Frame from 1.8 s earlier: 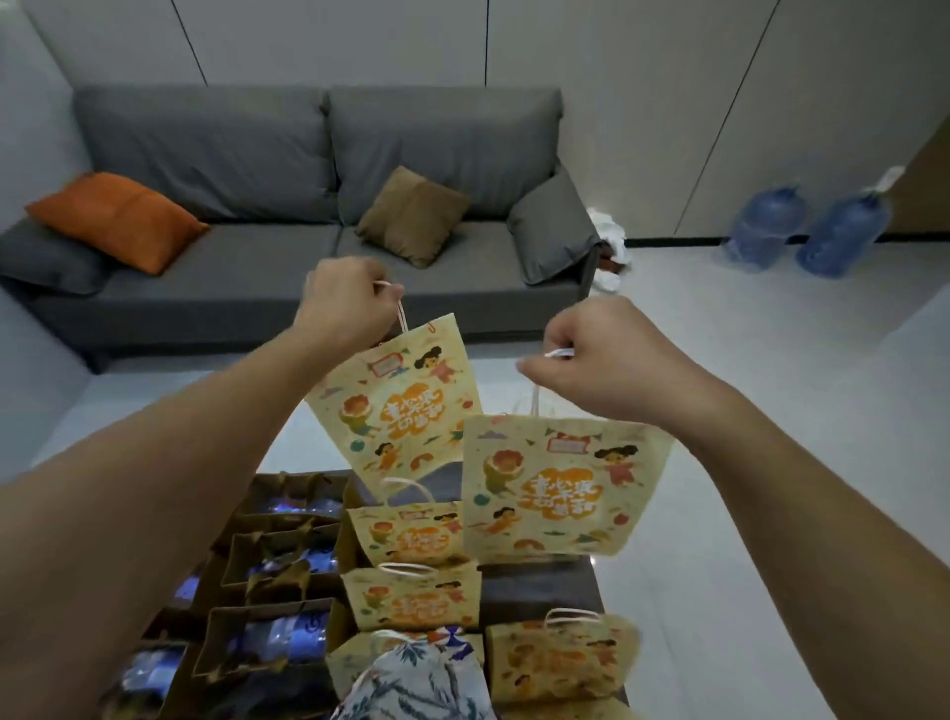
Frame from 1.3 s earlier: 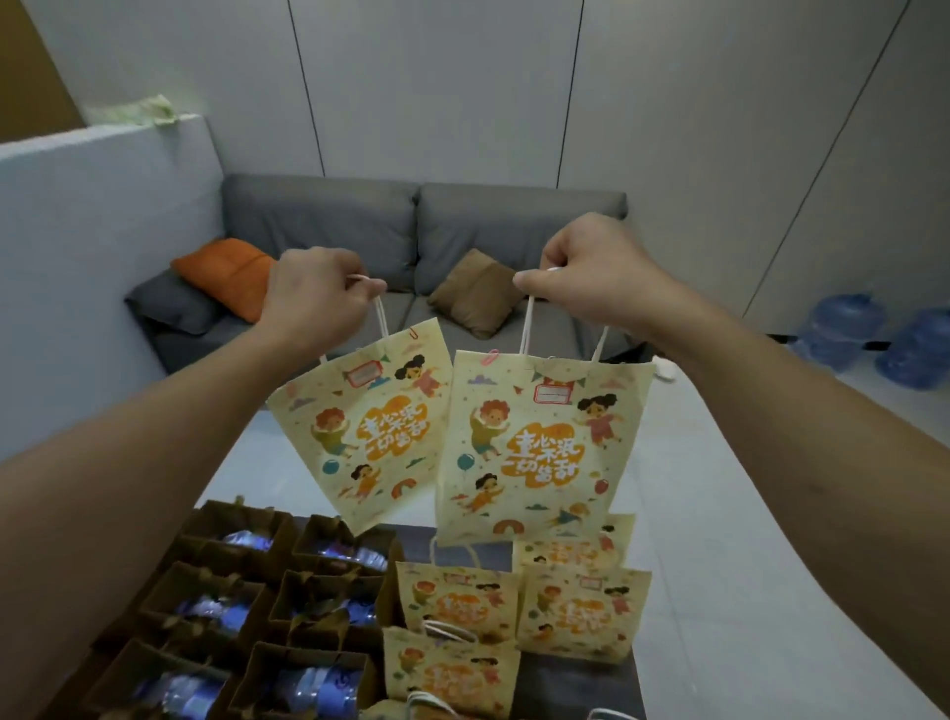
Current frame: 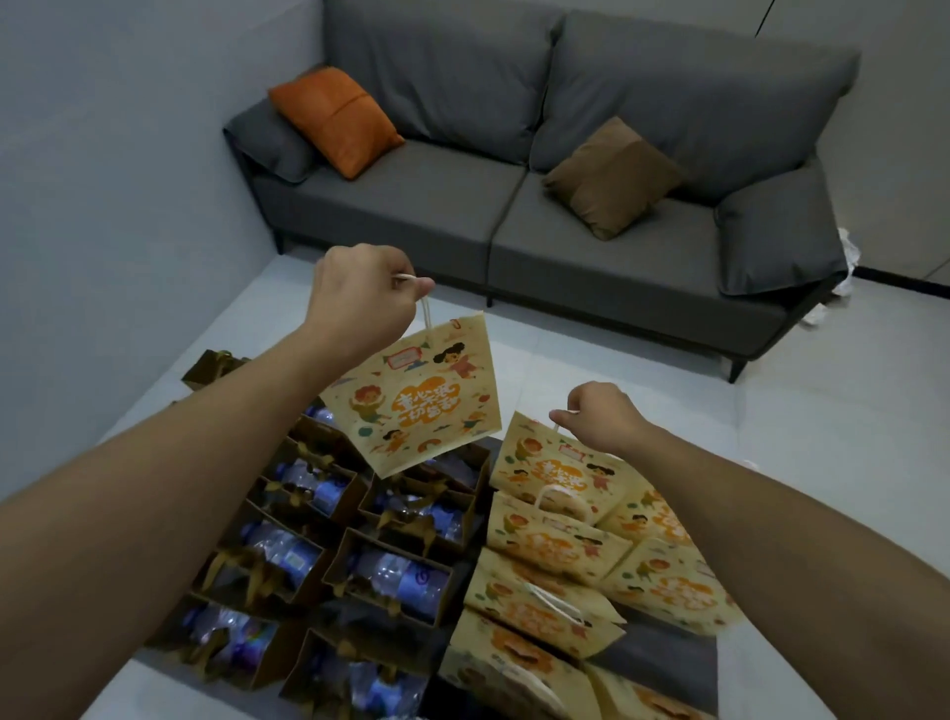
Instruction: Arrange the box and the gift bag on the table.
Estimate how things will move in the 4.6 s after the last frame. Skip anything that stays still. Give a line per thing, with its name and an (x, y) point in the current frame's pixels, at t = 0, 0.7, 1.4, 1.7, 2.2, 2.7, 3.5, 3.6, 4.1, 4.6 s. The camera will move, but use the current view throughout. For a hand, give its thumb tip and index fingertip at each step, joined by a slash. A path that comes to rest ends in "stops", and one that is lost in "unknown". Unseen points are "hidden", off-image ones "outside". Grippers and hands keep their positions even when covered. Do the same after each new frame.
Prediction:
yellow cartoon gift bag: (419, 398) (427, 399) (491, 384) (586, 412) (815, 543) (751, 647) (703, 676) (700, 674) (679, 657) (679, 657)
yellow cartoon gift bag: (552, 540) (552, 540) (552, 540) (552, 540) (552, 540) (552, 540) (552, 540) (552, 540) (552, 540) (574, 555)
yellow cartoon gift bag: (649, 515) (649, 515) (649, 515) (649, 515) (649, 515) (649, 515) (649, 515) (649, 515) (649, 515) (698, 520)
left hand: (433, 268)/(412, 290) (447, 274)/(427, 288) (572, 206)/(529, 236) (815, 228)/(741, 257) outside outside (794, 684)/(766, 679) (784, 678)/(755, 670) (648, 546)/(637, 500) (594, 521)/(573, 516)
right hand: (554, 408)/(572, 424) (558, 435)/(560, 445) (587, 394)/(600, 335) (711, 424)/(702, 390) outside (904, 718)/(891, 691) (838, 718)/(810, 700) (831, 676)/(807, 648) (731, 498)/(767, 453) (763, 477)/(784, 500)

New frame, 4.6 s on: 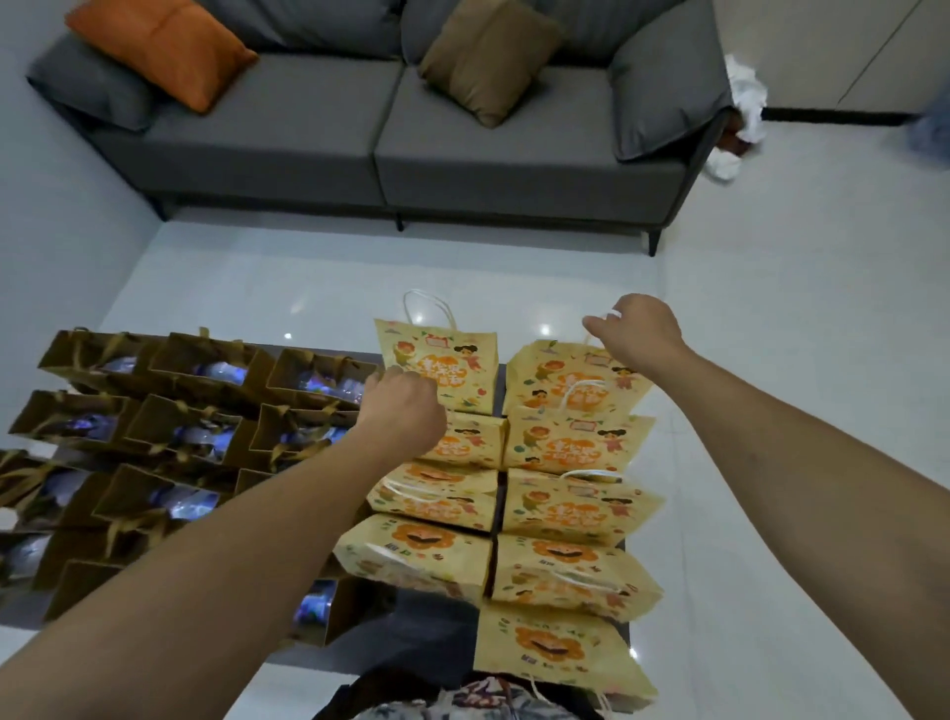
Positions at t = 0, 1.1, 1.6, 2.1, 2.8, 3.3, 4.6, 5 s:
yellow cartoon gift bag: (460, 439) (317, 367) (148, 452) (185, 453) (258, 361) (454, 271) (608, 390) (611, 387)
yellow cartoon gift bag: (572, 380) (549, 275) (447, 366) (456, 426) (450, 432) stops
left hand: (434, 397)/(419, 398) (137, 64)/(54, 100) outside outside (26, 152)/(16, 168) outside (593, 365)/(592, 371) (596, 365)/(589, 344)
right hand: (592, 317)/(613, 335) outside (345, 238)/(384, 266) (347, 385)/(375, 401) (339, 373)/(347, 328) (538, 256)/(537, 230) (660, 467)/(642, 451) (592, 479)/(598, 463)

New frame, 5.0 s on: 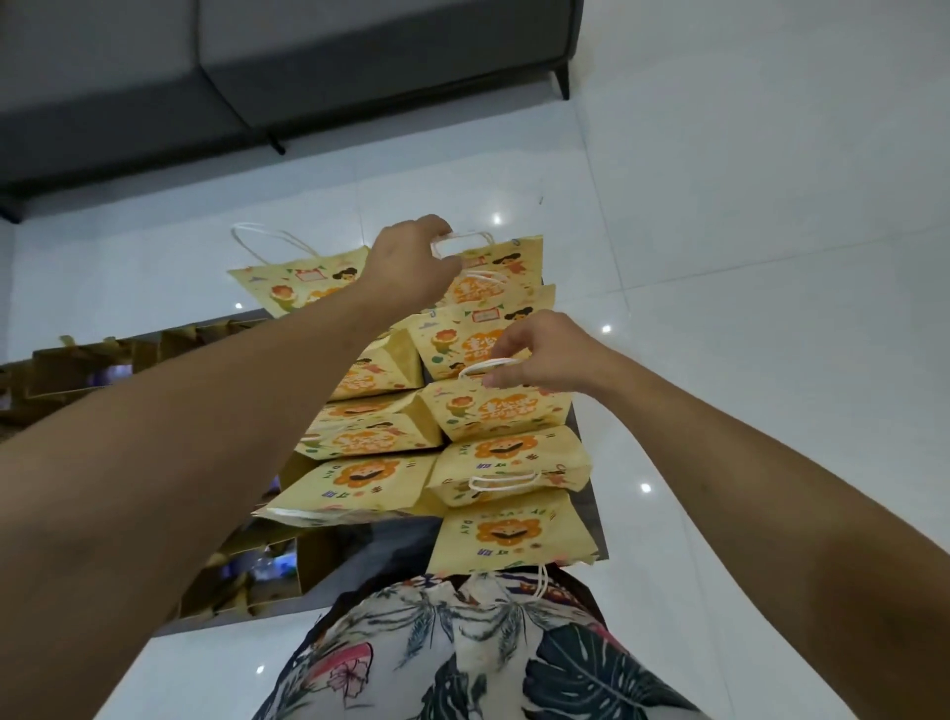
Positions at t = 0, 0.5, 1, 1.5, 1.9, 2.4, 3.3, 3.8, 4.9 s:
yellow cartoon gift bag: (497, 407) (483, 415) (482, 429) (477, 425) (459, 422) (437, 426) (432, 437) (444, 447) (328, 475)
yellow cartoon gift bag: (497, 270) (440, 288) stops
yellow cartoon gift bag: (371, 426) (371, 426) (371, 426) (373, 442) (302, 447) (172, 459) (107, 481) (137, 463) outside
left hand: (457, 251)/(448, 229) (342, 374)/(318, 372) (308, 441)/(296, 440) (293, 470)/(287, 468) (162, 433)/(168, 455) outside outside outside outside
right hand: (480, 379)/(490, 359) (417, 390)/(480, 400) (418, 385)/(467, 381) (401, 356)/(449, 359) (369, 357)/(414, 378) (318, 359)/(361, 391) (316, 398)/(347, 422) (348, 401)/(378, 428) (207, 458)/(247, 494)

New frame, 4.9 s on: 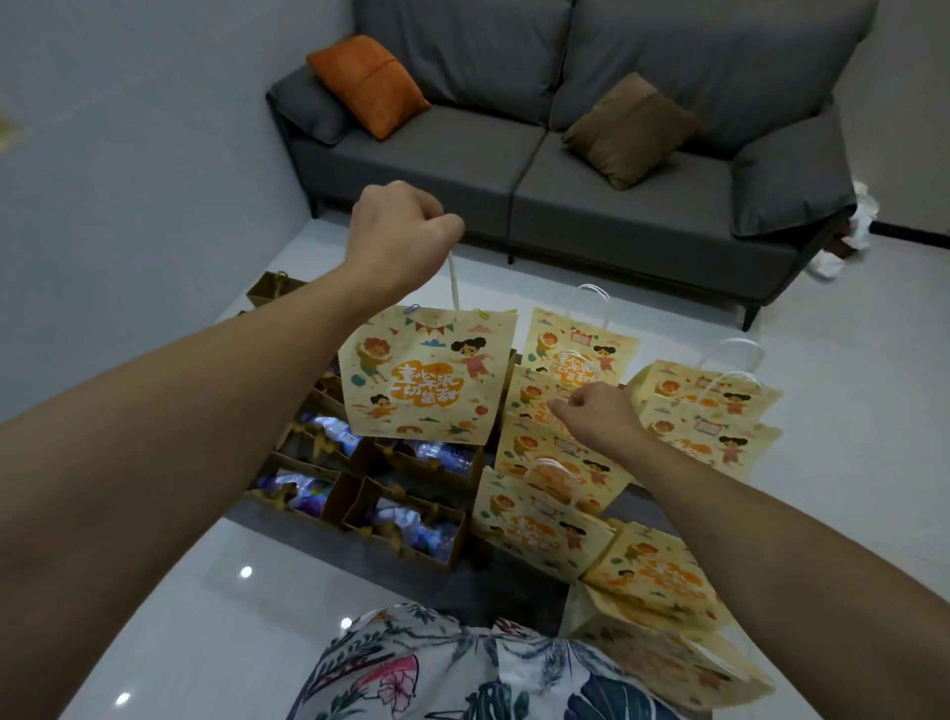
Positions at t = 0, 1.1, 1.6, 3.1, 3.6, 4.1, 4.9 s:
yellow cartoon gift bag: (557, 469) (547, 442) stops
yellow cartoon gift bag: (710, 392) (710, 392) (710, 392) (710, 392) (764, 369) outside (655, 606)
yellow cartoon gift bag: (427, 377) (586, 272) (791, 378) (679, 507) stops
left hand: (449, 221)/(430, 256) outside outside (684, 433)/(686, 408) (694, 380)/(689, 370) (855, 171)/(803, 153) (611, 358)/(592, 403)
right hand: (552, 396)/(577, 430) (711, 216)/(721, 208) outside (752, 356)/(771, 329) (791, 285)/(777, 292) outside (752, 303)/(789, 380)

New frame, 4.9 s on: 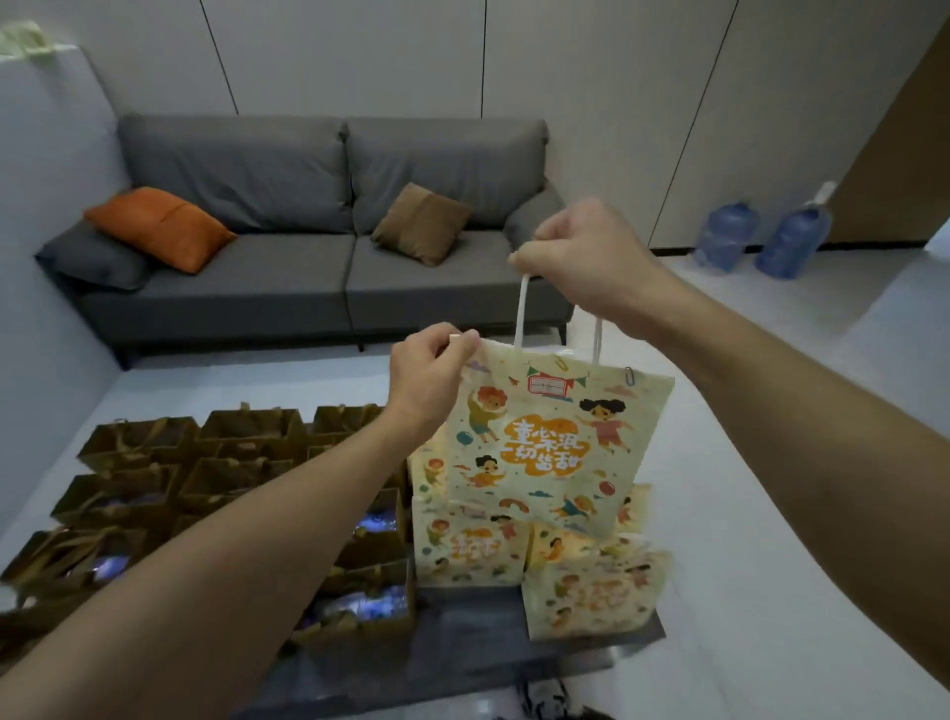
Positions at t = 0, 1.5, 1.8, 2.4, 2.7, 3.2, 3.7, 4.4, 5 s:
yellow cartoon gift bag: (546, 442) (529, 485) (533, 462) (544, 507) (511, 539) (470, 553) (474, 520) (463, 520) (485, 540)
yellow cartoon gift bag: (471, 545) hidden (458, 415) (415, 401) (371, 435) (280, 493) (292, 467) (298, 470) (311, 466)
right hand: (519, 258)/(550, 288) (484, 386)/(521, 406) (502, 321)/(543, 352) (508, 292)/(561, 325) (476, 334)/(525, 364) (442, 412)/(467, 430) (443, 420)/(464, 435) (432, 446)/(453, 460) (378, 410)/(389, 372)

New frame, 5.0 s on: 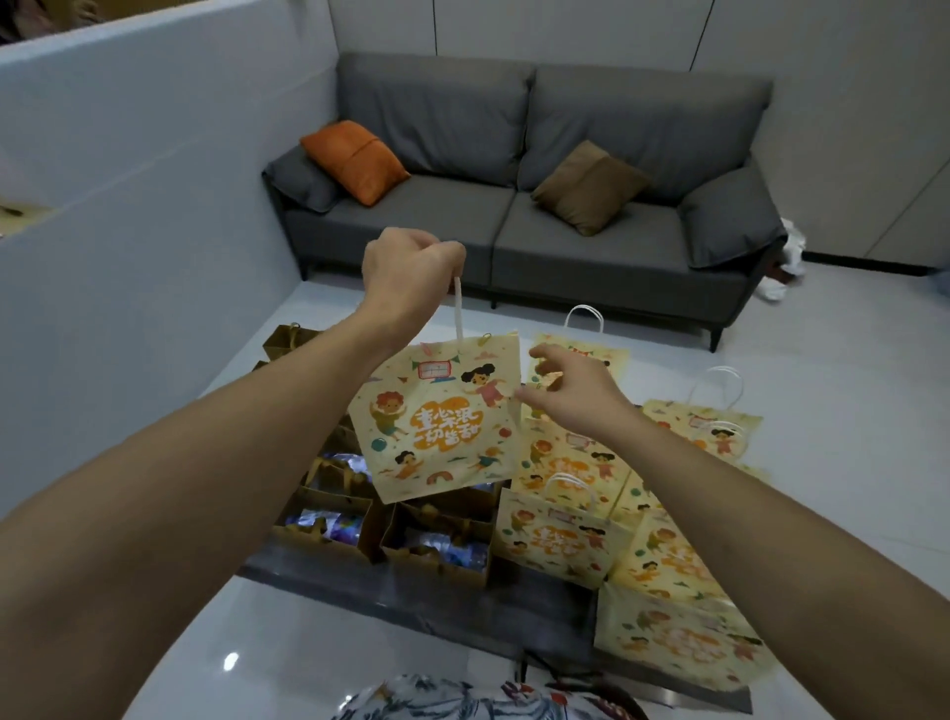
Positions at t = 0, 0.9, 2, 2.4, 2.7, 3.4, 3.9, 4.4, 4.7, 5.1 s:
yellow cartoon gift bag: (441, 420) (663, 310) (558, 528) (560, 582) (554, 605) (554, 596) (508, 573) stops
yellow cartoon gift bag: (680, 638) (680, 638) (680, 638) (680, 638) (680, 638) (680, 638) (680, 632) (682, 631) (685, 629) (700, 628)
left hand: (455, 256)/(451, 284) (764, 111)/(761, 131) (657, 377)/(631, 404) (623, 503)/(604, 531) (619, 538)/(608, 559) (600, 529)/(600, 542) (638, 562)/(645, 534) (686, 584)/(677, 559) (691, 586)/(677, 564) (705, 583)/(685, 560)
right hand: (512, 383)/(530, 346) (766, 249)/(759, 268) (653, 483)/(654, 510) (628, 564)/(630, 596) (626, 591)/(623, 617) (620, 582)/(613, 606) (724, 645)/(745, 658) (750, 608)/(745, 615) (741, 598)/(741, 600) (768, 548)/(787, 552)

